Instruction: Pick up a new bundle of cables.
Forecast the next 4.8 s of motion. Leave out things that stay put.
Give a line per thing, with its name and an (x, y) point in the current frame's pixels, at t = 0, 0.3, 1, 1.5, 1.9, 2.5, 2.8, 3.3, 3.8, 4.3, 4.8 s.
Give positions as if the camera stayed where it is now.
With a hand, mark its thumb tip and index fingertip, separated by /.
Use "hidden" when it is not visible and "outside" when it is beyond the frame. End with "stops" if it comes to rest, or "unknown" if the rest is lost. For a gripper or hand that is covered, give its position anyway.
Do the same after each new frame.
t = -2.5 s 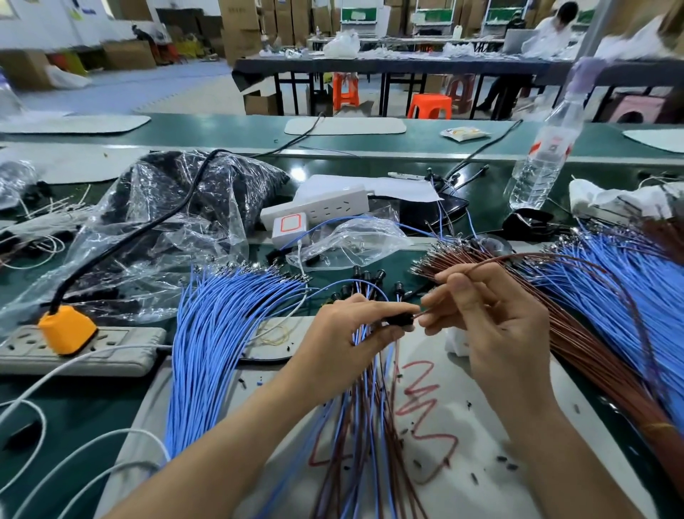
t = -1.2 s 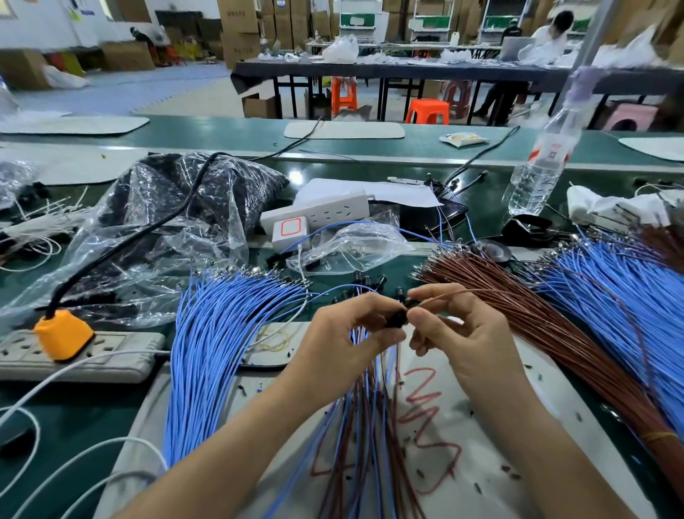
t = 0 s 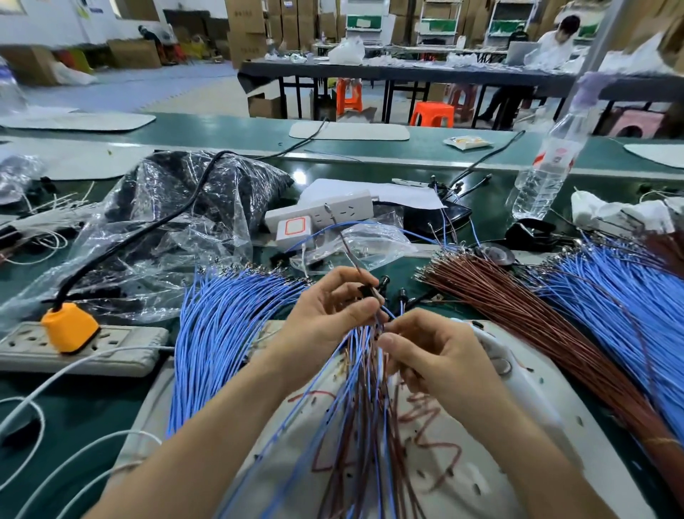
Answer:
black plastic socket: (369, 294) (368, 291) (403, 310) (402, 311) (404, 312) (407, 324) (401, 322) (364, 295) (358, 294) (387, 315) (397, 329)
brown wire: (360, 273) (377, 315) (386, 416) (386, 428) (383, 427) (388, 436) (378, 432) hidden hidden hidden (360, 488)
blue wire: (305, 398) (302, 399) (316, 440) (305, 456) (301, 464) (308, 454) (312, 449) (334, 423) (326, 433) (317, 444) (310, 446)
left hand: (375, 304)/(375, 287) (376, 304)/(377, 284) (409, 316)/(411, 292) (410, 318)/(407, 298) (408, 323)/(406, 303) (416, 328)/(409, 311) (409, 327)/(405, 311) (364, 300)/(369, 296) (358, 299)/(364, 296) (388, 329)/(394, 312) (400, 342)/(408, 321)
right hand: (380, 340)/(384, 341) (377, 336)/(384, 349) (396, 320)/(401, 317) (401, 320)/(400, 318) (404, 320)/(393, 318) (400, 328)/(390, 327) (393, 332)/(386, 330) (359, 256)/(341, 261) (338, 251)/(340, 252) (376, 261)/(361, 252) (414, 315)/(410, 301)

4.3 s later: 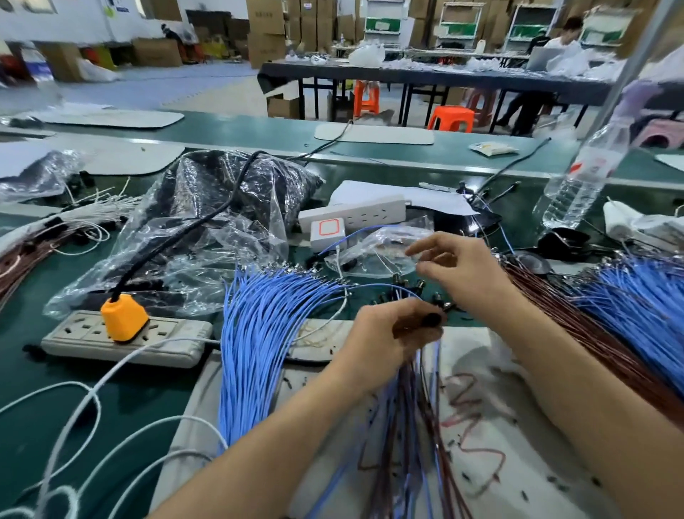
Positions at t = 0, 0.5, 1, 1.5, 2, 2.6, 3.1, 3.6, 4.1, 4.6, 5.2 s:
black plastic socket: (431, 320) (443, 334) (440, 333) (450, 333) (457, 335) (460, 338) (469, 344) (492, 299) (599, 253) hidden hidden
brown wire: hidden (408, 490) (409, 478) hidden hidden hidden hidden (439, 402) (469, 433) hidden hidden
blue wire: (361, 444) (357, 446) (364, 437) (369, 436) (376, 427) (380, 421) (380, 428) (397, 394) (507, 366) hidden hidden
left hand: (432, 334)/(438, 317) (445, 347)/(455, 326) (450, 343)/(454, 329) (451, 329)/(458, 338) (457, 341)/(450, 341) (461, 347)/(460, 345) (474, 351)/(467, 349) (459, 331)/(464, 326) (533, 412)/(626, 368) (294, 335)/(306, 325) (327, 329)/(310, 306)
right hand: (418, 266)/(407, 256) (468, 322)/(462, 308) (451, 332)/(452, 318) (454, 332)/(453, 333) (470, 332)/(465, 330) (473, 334)/(462, 334) (479, 336)/(465, 342) (490, 300)/(488, 289) (599, 251)/(609, 235) (408, 296)/(422, 259) (308, 302)/(305, 325)

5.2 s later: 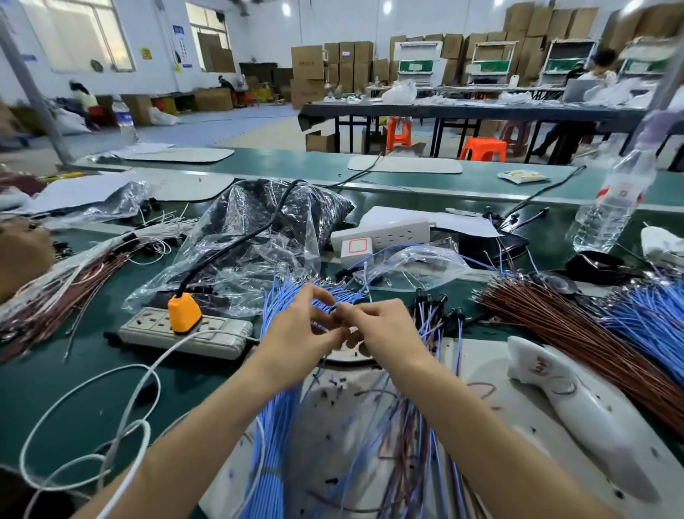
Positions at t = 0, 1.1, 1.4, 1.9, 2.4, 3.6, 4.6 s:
blue wire: (333, 312) (435, 327) (461, 332) (490, 326) (504, 323) (555, 319) (567, 345)
black plastic socket: hidden hidden hidden hidden hidden (427, 313) (434, 327)
left hand: (351, 329)/(336, 307) (254, 283)/(255, 280) (255, 267)/(257, 235) (255, 262)/(267, 272) (299, 205)/(303, 200) (432, 326)/(437, 306) (441, 334)/(454, 312)
right hand: (335, 304)/(331, 325) (434, 302)/(418, 312) (445, 308)/(413, 329) (435, 320)/(440, 336) (429, 333)/(428, 316) (529, 304)/(508, 289) (495, 301)/(469, 296)

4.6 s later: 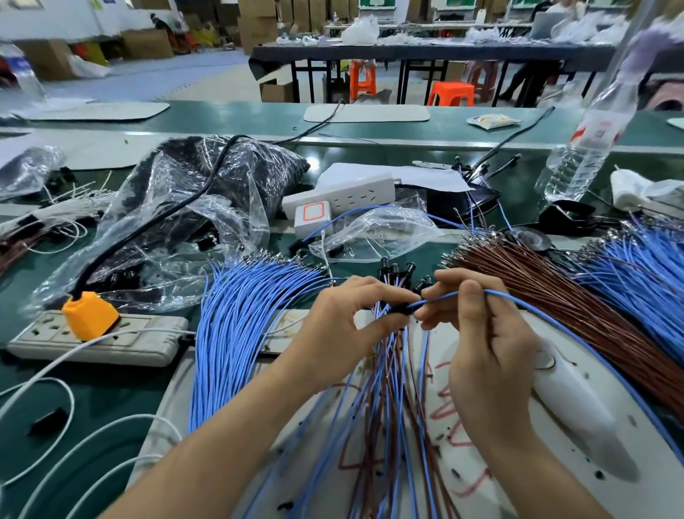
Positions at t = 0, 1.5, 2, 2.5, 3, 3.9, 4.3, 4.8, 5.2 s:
blue wire: (556, 326) (365, 320) (357, 318) (358, 317) (355, 317) (362, 318) (363, 338) (364, 345) (368, 337)
black plastic socket: (400, 309) (416, 301) (414, 300) (419, 302) (420, 299) (421, 299) (399, 285) stops
left hand: (408, 316)/(422, 290) (407, 306)/(424, 283) (403, 300)/(417, 285) (404, 306)/(420, 295) (402, 307)/(407, 294) (403, 307)/(409, 294) (393, 300)/(407, 276) (399, 305)/(403, 288) (405, 301)/(403, 287)
right hand: (472, 277)/(440, 274) (407, 302)/(411, 285) (401, 306)/(408, 286) (413, 311)/(408, 287) (402, 307)/(415, 287) (407, 307)/(424, 289) (509, 272)/(504, 267) (526, 291)/(532, 294) (500, 234)/(502, 235)

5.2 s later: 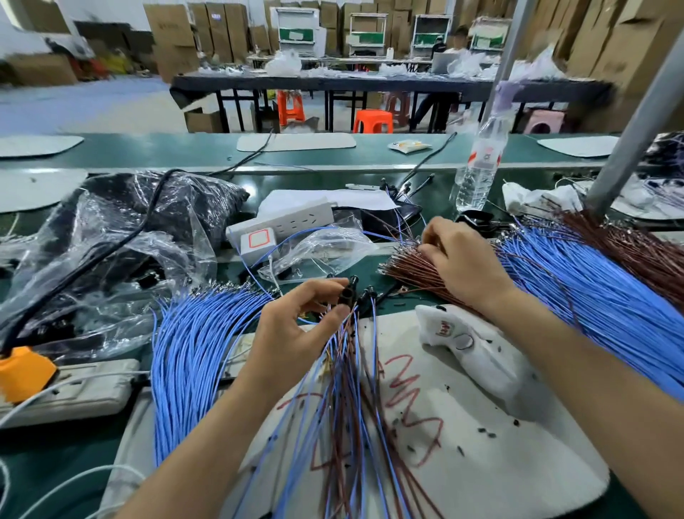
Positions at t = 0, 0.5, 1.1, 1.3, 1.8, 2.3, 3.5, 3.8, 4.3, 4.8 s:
blue wire: (324, 345) (326, 350) (332, 350) (340, 339) (315, 305) (320, 341) (278, 310) (277, 308) (275, 306) (327, 329)
black plastic socket: (346, 297) (361, 306) (360, 305) (353, 294) (301, 266) (330, 287) (354, 320) (353, 321) (345, 308) (323, 290)
brown wire: (460, 262) (455, 309) (474, 322) (472, 331) (456, 321) (459, 228) (419, 256) (424, 257) (411, 270) (381, 243)
left hand: (352, 308)/(348, 296) (357, 322)/(364, 308) (360, 307)/(366, 299) (357, 303)/(363, 290) (300, 279)/(311, 266) (329, 295)/(331, 286) (352, 327)/(364, 312) (353, 327)/(367, 308) (351, 316)/(362, 298) (331, 299)/(336, 282)
right hand: (421, 242)/(423, 244) (387, 307)/(387, 302) (481, 331)/(488, 295) (498, 342)/(488, 322) (496, 360)/(485, 337) (450, 254)/(459, 252) (368, 303)/(373, 299) (365, 306)/(371, 303) (367, 309)/(369, 305) (431, 354)/(461, 290)

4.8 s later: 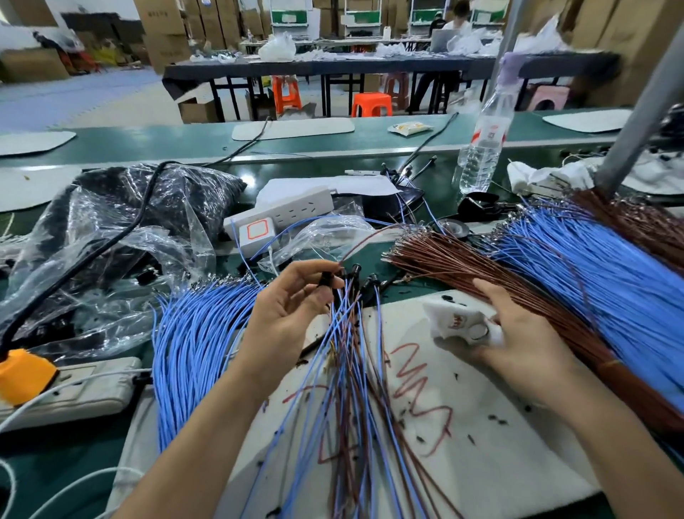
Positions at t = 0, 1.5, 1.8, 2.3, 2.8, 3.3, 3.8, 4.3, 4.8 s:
blue wire: (331, 321) (278, 307) (274, 304) (278, 306) (275, 310) (304, 312) (296, 303) (280, 284) (312, 293)
black plastic socket: (326, 280) (352, 312) (353, 310) (351, 316) (352, 315) (284, 263) (267, 265) (233, 255) (289, 262)
brown wire: (385, 229) (419, 255) (420, 259) (409, 257) (439, 274) (328, 325) (349, 370) (360, 329) (364, 315)
white handheld device: (476, 326) (542, 329) stops
left hand: (335, 289)/(340, 271) (357, 320)/(356, 271) (355, 314)/(359, 281) (352, 323)/(370, 305) (353, 322)/(360, 302) (296, 271)/(292, 255) (263, 264)/(263, 252) (237, 256)/(226, 234) (295, 269)/(292, 251)
right hand: (439, 343)/(469, 276) (391, 270)/(364, 264) (369, 287)/(355, 288) (392, 273)/(374, 269) (360, 299)/(351, 291) (327, 353)/(332, 328) (347, 389)/(349, 382) (358, 335)/(367, 342) (366, 319)/(359, 310)

